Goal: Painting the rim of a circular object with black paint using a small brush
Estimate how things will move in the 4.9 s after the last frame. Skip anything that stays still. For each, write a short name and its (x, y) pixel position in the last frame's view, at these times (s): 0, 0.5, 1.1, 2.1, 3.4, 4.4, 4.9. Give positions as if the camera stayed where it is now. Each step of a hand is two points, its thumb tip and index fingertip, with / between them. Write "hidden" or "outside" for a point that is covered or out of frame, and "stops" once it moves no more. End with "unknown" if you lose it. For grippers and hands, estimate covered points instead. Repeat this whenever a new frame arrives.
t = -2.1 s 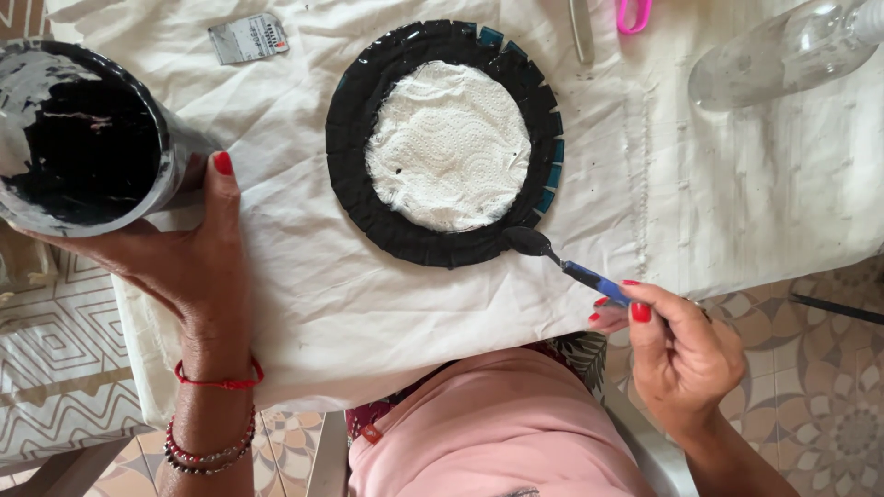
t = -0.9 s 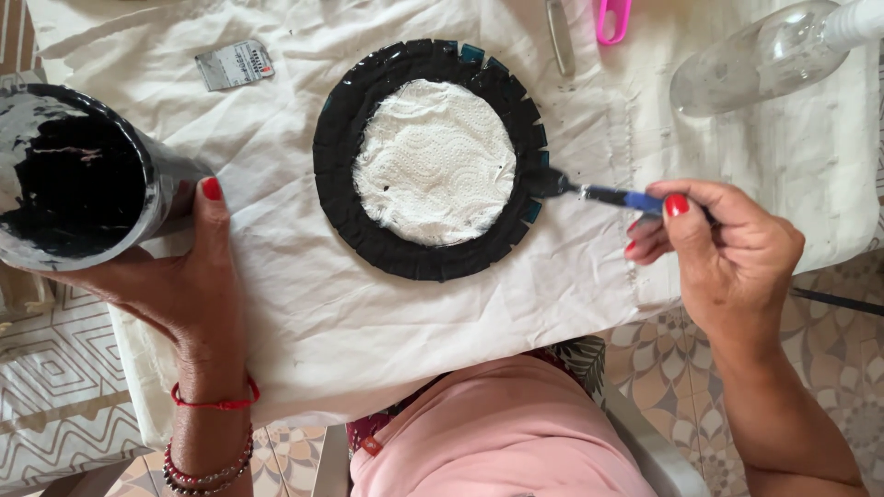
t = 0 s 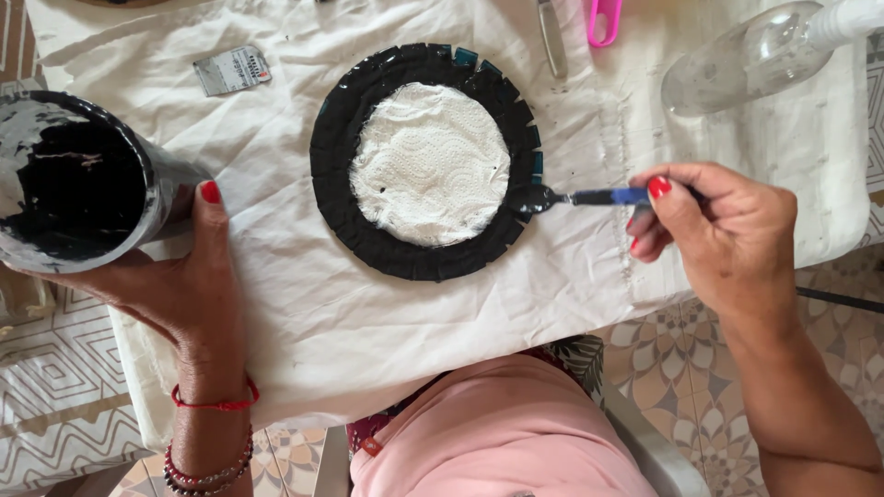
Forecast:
plastic cup of black paint: (80, 182) (82, 182) (243, 207) (229, 218) (221, 191) (129, 181) (120, 179)
blue-handled spoon coated in black paint: (602, 197) (599, 226) (528, 214) (306, 281) (363, 201) (619, 209) (607, 210)
left hand: (203, 187)/(17, 255) (203, 189)/(20, 257) (143, 211)/(180, 160) (196, 232)/(156, 179) (210, 202)/(102, 163) (244, 177)/(5, 236) (240, 184)/(29, 242)
right hand: (655, 188)/(637, 179) (651, 222)/(635, 209) (622, 258)/(621, 202) (352, 299)/(327, 268) (438, 176)/(410, 174) (693, 192)/(665, 194) (678, 189)/(653, 192)

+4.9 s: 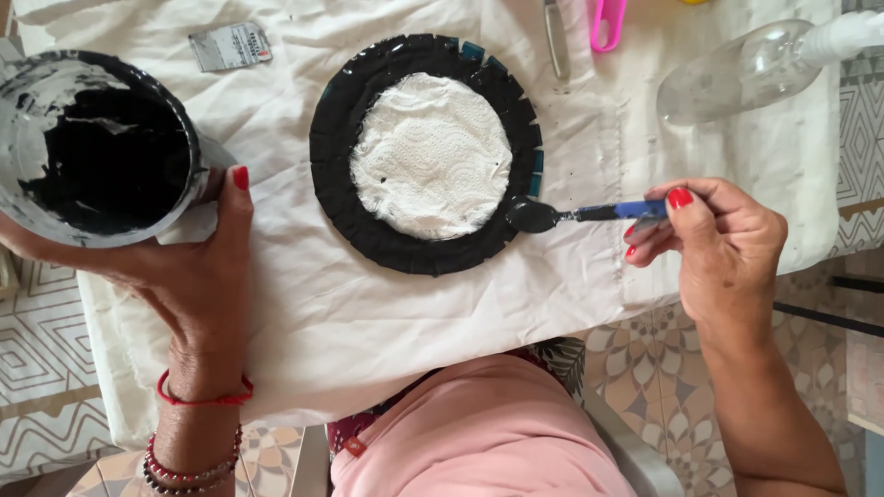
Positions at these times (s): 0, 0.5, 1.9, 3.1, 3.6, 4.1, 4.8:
blue-handled spoon coated in black paint: (605, 211) (582, 240) (598, 224) (614, 193) (611, 192) (610, 189) (589, 232)
left hand: (231, 166)/outside (236, 163)/(6, 209) (237, 169)/(15, 220) (234, 173)/(13, 231) (236, 174)/(9, 225) (235, 177)/(14, 237) (233, 174)/(11, 231)
right hand: (676, 193)/(651, 195) (649, 217)/(627, 220) (659, 198)/(639, 203) (674, 169)/(659, 177) (672, 165)/(653, 172) (669, 162)/(652, 169) (645, 204)/(623, 214)

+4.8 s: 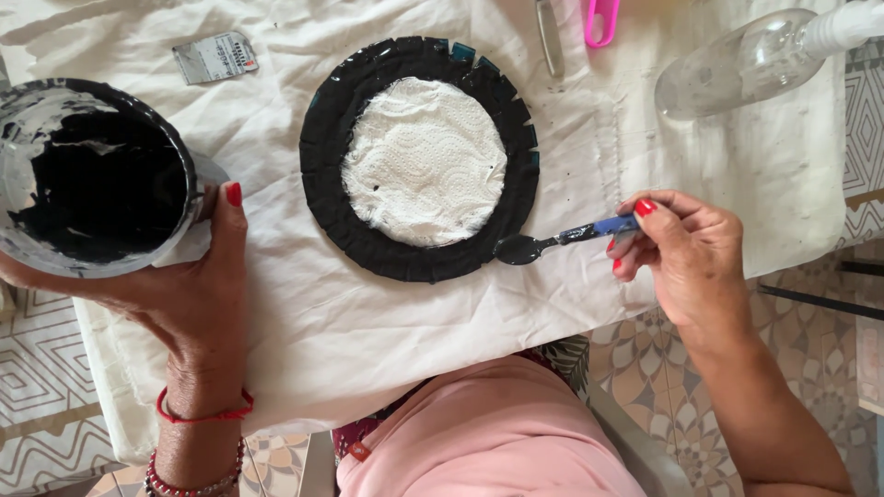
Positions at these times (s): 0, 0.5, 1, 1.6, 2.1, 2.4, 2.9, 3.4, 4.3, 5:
plastic cup of black paint: (97, 179) (100, 175) (97, 175) (96, 184) (94, 184) (93, 188) (99, 200) (96, 204) (103, 210) (105, 212)
blue-handled spoon coated in black paint: (586, 232) (571, 241) (572, 238) (610, 149) (609, 144) (606, 127) (598, 117) (600, 127) (599, 134) (594, 91)
left hand: (222, 185)/outside (226, 180)/outside (230, 178)/outside (223, 188)/outside (223, 181)/outside (230, 187)/outside (230, 195)/outside (235, 193)/outside (240, 199)/outside (241, 207)/outside
right hand: (642, 203)/(620, 213) (626, 221)/(608, 225) (630, 223)/(611, 227) (676, 128)/(657, 133) (677, 117)/(657, 128) (676, 102)/(655, 111) (671, 83)/(648, 99) (670, 98)/(650, 105) (673, 106)/(653, 115) (657, 114)/(650, 96)

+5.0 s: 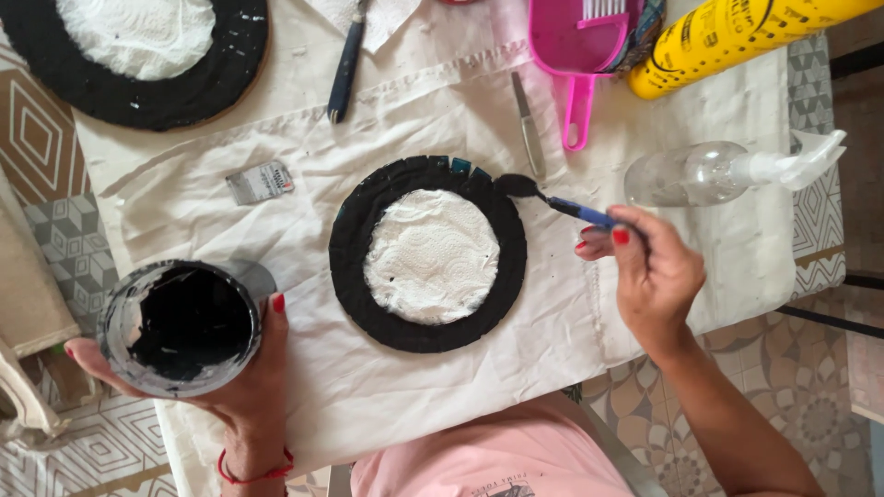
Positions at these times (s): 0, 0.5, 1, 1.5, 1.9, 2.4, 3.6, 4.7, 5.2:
blue-handled spoon coated in black paint: (568, 207) (554, 228) (557, 229) (564, 229) (555, 223) (535, 211) (567, 246) (548, 199) (550, 193)
right hand: (617, 233)/(613, 213) (598, 268)/(593, 248) (608, 272)/(601, 253) (610, 270)/(602, 252) (599, 261)/(592, 243) (579, 247)/(572, 230) (626, 269)/(614, 260) (606, 212)/(598, 206) (608, 206)/(599, 200)

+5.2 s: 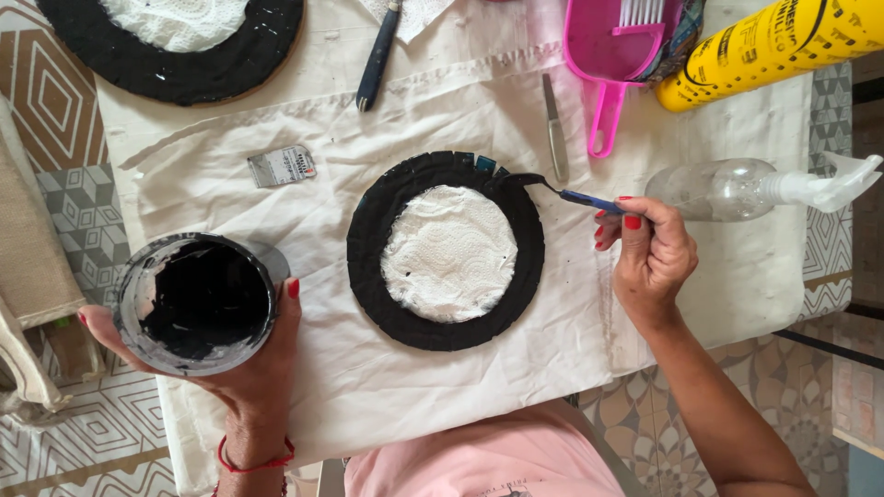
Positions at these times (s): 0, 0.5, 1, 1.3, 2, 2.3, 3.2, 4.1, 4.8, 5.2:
blue-handled spoon coated in black paint: (575, 197) (573, 195) (571, 198) (575, 208) (586, 221) (594, 234) (551, 175) (550, 186) (566, 197) (571, 205)
right hand: (633, 214)/(624, 208) (632, 215)/(623, 207) (625, 222)/(615, 210) (628, 233)/(621, 222) (644, 240)/(639, 231) (655, 244)/(645, 236) (607, 179)/(598, 174) (603, 192)/(594, 186) (620, 212)/(607, 200) (624, 225)/(614, 211)

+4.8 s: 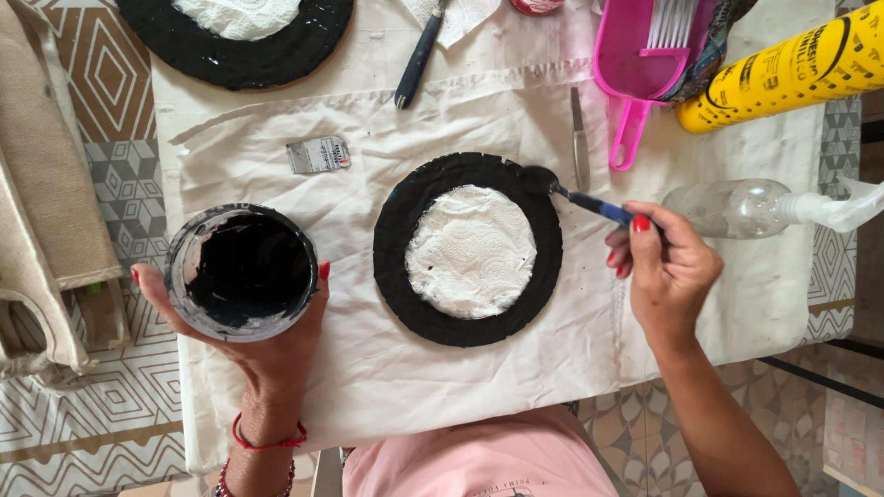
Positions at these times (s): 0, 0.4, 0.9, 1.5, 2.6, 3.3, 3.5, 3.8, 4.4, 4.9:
blue-handled spoon coated in black paint: (588, 203) (593, 211) (590, 203) (561, 192) (580, 204) (572, 202) (574, 200) (572, 201) (580, 208) (582, 213)
right hand: (641, 220)/(627, 208) (645, 232)/(634, 218) (645, 227)/(626, 216) (613, 226)/(597, 211) (641, 243)/(619, 230) (628, 240)/(610, 225) (627, 237)/(609, 225) (625, 241)/(608, 226) (637, 244)/(614, 234) (617, 247)/(605, 236)

